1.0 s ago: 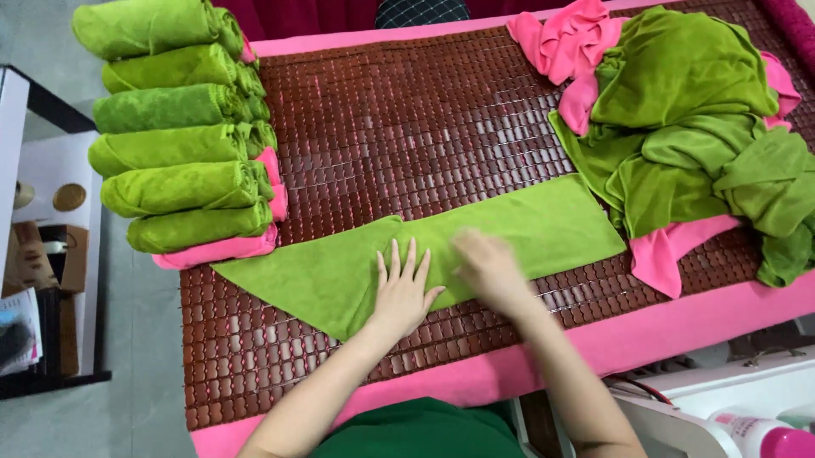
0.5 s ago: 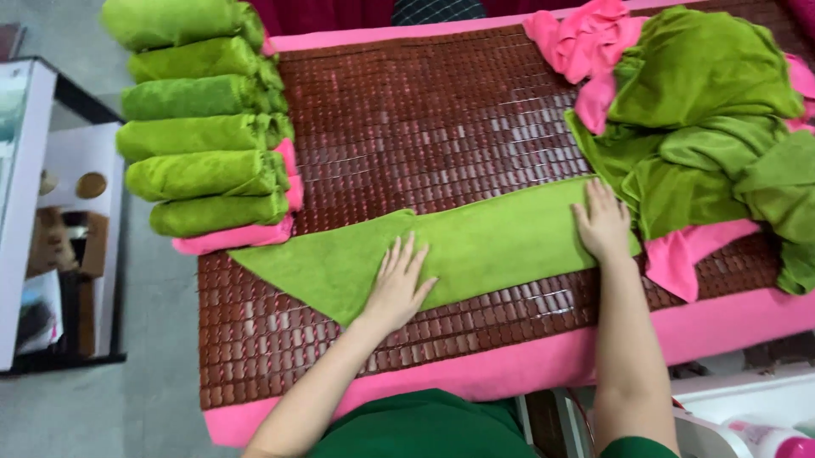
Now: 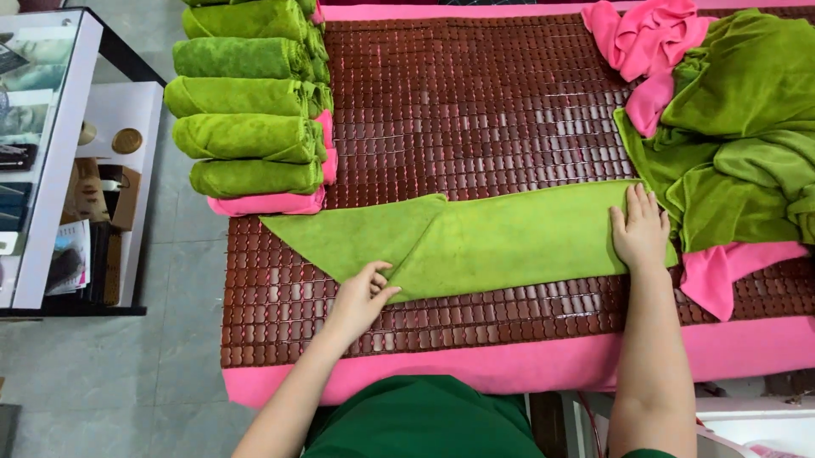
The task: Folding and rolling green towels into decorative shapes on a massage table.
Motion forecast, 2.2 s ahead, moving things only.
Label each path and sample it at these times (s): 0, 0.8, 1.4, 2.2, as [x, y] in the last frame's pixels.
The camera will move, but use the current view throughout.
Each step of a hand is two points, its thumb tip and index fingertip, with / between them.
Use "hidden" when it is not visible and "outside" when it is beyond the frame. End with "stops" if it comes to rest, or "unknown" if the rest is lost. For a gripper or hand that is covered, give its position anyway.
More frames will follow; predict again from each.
left hand: [397, 292]/[390, 269] [318, 246]/[308, 232] [398, 295]/[395, 277] [450, 276]/[441, 238]
right hand: [612, 204]/[629, 186] [443, 272]/[440, 242] [463, 246]/[462, 220] [559, 205]/[568, 181]

